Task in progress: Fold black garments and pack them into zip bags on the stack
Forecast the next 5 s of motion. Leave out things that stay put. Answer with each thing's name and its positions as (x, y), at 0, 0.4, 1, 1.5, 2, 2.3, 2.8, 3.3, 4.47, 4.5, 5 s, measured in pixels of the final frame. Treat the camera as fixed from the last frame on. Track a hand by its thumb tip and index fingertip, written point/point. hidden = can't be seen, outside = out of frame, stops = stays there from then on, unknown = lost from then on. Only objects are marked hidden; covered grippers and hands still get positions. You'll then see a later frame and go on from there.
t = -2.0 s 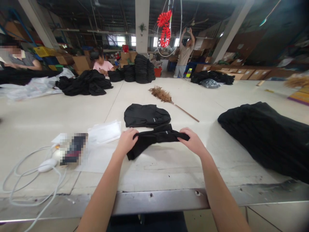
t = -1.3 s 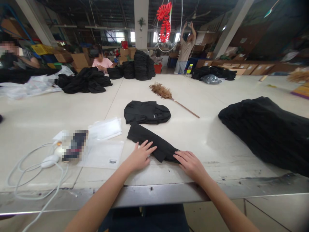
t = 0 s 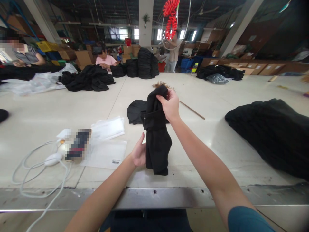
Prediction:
black garment: (156, 132) (155, 141) (156, 141) (155, 152) (156, 155) (156, 156) (155, 148) (153, 149) (153, 148) (154, 148) (153, 143)
left hand: (145, 133)/(161, 142) (147, 153)/(141, 141) (144, 154)/(148, 153) (146, 166)/(149, 162) (162, 147)/(164, 139) (156, 148)/(157, 134) (152, 141)/(156, 132) (150, 154)/(150, 148) (150, 153)/(149, 141) (149, 153)/(150, 141) (147, 146)/(151, 142)
right hand: (158, 95)/(161, 91) (148, 111)/(150, 108) (164, 120)/(165, 116) (161, 169)/(152, 161) (159, 179)/(151, 164) (159, 158)/(156, 155) (159, 138)/(156, 135) (153, 163)/(153, 151) (159, 150)/(161, 134) (158, 151)/(159, 137) (160, 147)/(152, 147)

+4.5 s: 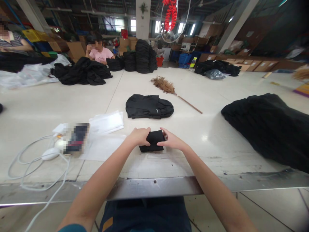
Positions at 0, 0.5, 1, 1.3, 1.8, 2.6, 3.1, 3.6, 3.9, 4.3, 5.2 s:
black garment: (154, 141) (153, 136) (150, 146) (148, 146) (147, 148) (143, 149) (141, 145) (147, 147) (148, 138) (144, 138) (143, 153)
frosted ROCKBROS zip bag: (103, 148) (103, 148) (103, 148) (103, 148) (103, 148) (103, 148) (103, 148) (103, 148) (103, 148) (119, 142) (135, 137)
left hand: (149, 145)/(149, 134) (147, 139)/(151, 135) (148, 144)/(147, 139) (145, 140)/(146, 141) (144, 138)/(146, 136) (143, 139)/(144, 139) (144, 143)/(141, 133) (148, 148)/(148, 139) (138, 141)/(138, 132) (132, 150)/(132, 157) (143, 141)/(144, 141)
right hand: (158, 143)/(159, 130) (160, 140)/(153, 140) (153, 147)/(152, 137) (148, 144)/(147, 137) (147, 141)/(147, 137) (143, 149)/(143, 139) (140, 157)/(141, 136) (145, 153)/(145, 143) (154, 140)/(152, 135) (149, 142)/(147, 133) (155, 153)/(145, 151)

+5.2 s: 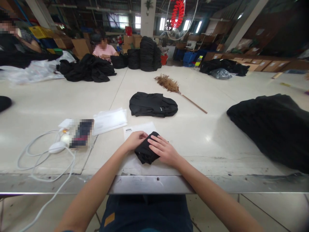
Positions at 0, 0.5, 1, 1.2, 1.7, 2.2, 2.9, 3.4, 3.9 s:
black garment: (146, 150) (144, 154) (147, 148) (150, 143) (151, 142) (151, 138) (149, 137) (151, 135) (157, 138)
frosted ROCKBROS zip bag: (139, 134) (141, 131) (143, 129) (147, 126) stops
left hand: (147, 139)/(147, 139) (147, 138)/(147, 140) (138, 142)/(142, 142) (131, 143)/(130, 144) (146, 139)/(147, 141) (145, 137)/(146, 140) (142, 136)/(143, 135) (146, 138)/(150, 131) (155, 142)/(153, 135)
right hand: (159, 151)/(149, 148) (154, 153)/(146, 152) (154, 147)/(149, 142) (157, 145)/(153, 137) (156, 145)/(155, 134) (156, 141)/(152, 131) (149, 143)/(148, 130) (151, 136)/(150, 131) (165, 133)/(162, 131)

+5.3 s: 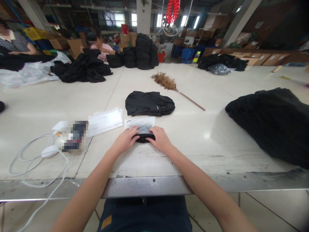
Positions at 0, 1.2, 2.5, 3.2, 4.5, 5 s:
black garment: (143, 135) (144, 129) (146, 129) (141, 126) hidden hidden
frosted ROCKBROS zip bag: (141, 125) (142, 127) (143, 128) (140, 125) (148, 146) (147, 146)
left hand: (138, 137)/(141, 132) (132, 135)/(141, 127) (136, 144)/(140, 141) (131, 133)/(132, 131) (134, 128)/(137, 132) (134, 127)/(132, 135)
right hand: (147, 138)/(149, 133) (150, 134)/(146, 126) (157, 137)/(158, 131) (145, 135)/(145, 127) (131, 130)/(136, 131) (133, 130)/(136, 131)

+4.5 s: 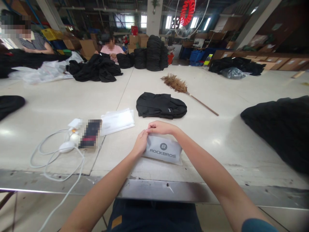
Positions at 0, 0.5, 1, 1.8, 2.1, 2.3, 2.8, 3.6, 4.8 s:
frosted ROCKBROS zip bag: (162, 150) (162, 149) (153, 143) (153, 143) (154, 142) (155, 141) (155, 142) (153, 142) (156, 140)
left hand: (148, 130)/(151, 134) (148, 129)/(145, 136) (138, 125)/(137, 132) (168, 143)/(168, 132) (173, 148)/(169, 134) (166, 138)/(165, 130) (162, 144)/(161, 133) (138, 131)/(134, 125) (134, 127)/(136, 131)
right hand: (146, 132)/(150, 133) (148, 131)/(150, 133) (168, 135)/(170, 136) (167, 130)/(168, 135) (168, 130)/(167, 134) (168, 130)/(167, 133) (164, 133)/(164, 129) (169, 133)/(170, 137) (169, 129)/(169, 132)

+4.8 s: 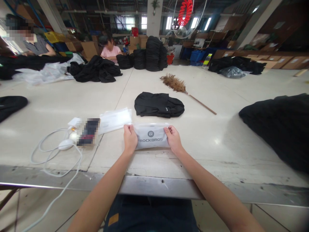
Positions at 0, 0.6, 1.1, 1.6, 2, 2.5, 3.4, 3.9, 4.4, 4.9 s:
frosted ROCKBROS zip bag: (151, 137) (150, 142) (152, 147) (154, 146) (152, 140) (153, 140) (129, 120) (119, 112) stops
stack of empty zip bags: (115, 119) (115, 119) (115, 119) (115, 119) (115, 120) (116, 122) (114, 134) stops
small stack of flat black garments: (158, 105) (158, 105) (158, 105) (158, 105) (158, 105) (158, 105) (158, 105) (158, 104) (163, 120) (165, 120)
left hand: (131, 126)/(132, 129) (131, 123)/(133, 125) (161, 128)/(159, 132) (164, 127)/(162, 127) (127, 115)/(122, 110) (130, 115)/(126, 112) (132, 124)/(128, 119) (131, 125)/(127, 119) (130, 125)/(125, 119) (158, 136)/(158, 126)
right hand: (165, 127)/(165, 130) (162, 131)/(163, 133) (161, 133)/(162, 135) (160, 135)/(158, 136) stops

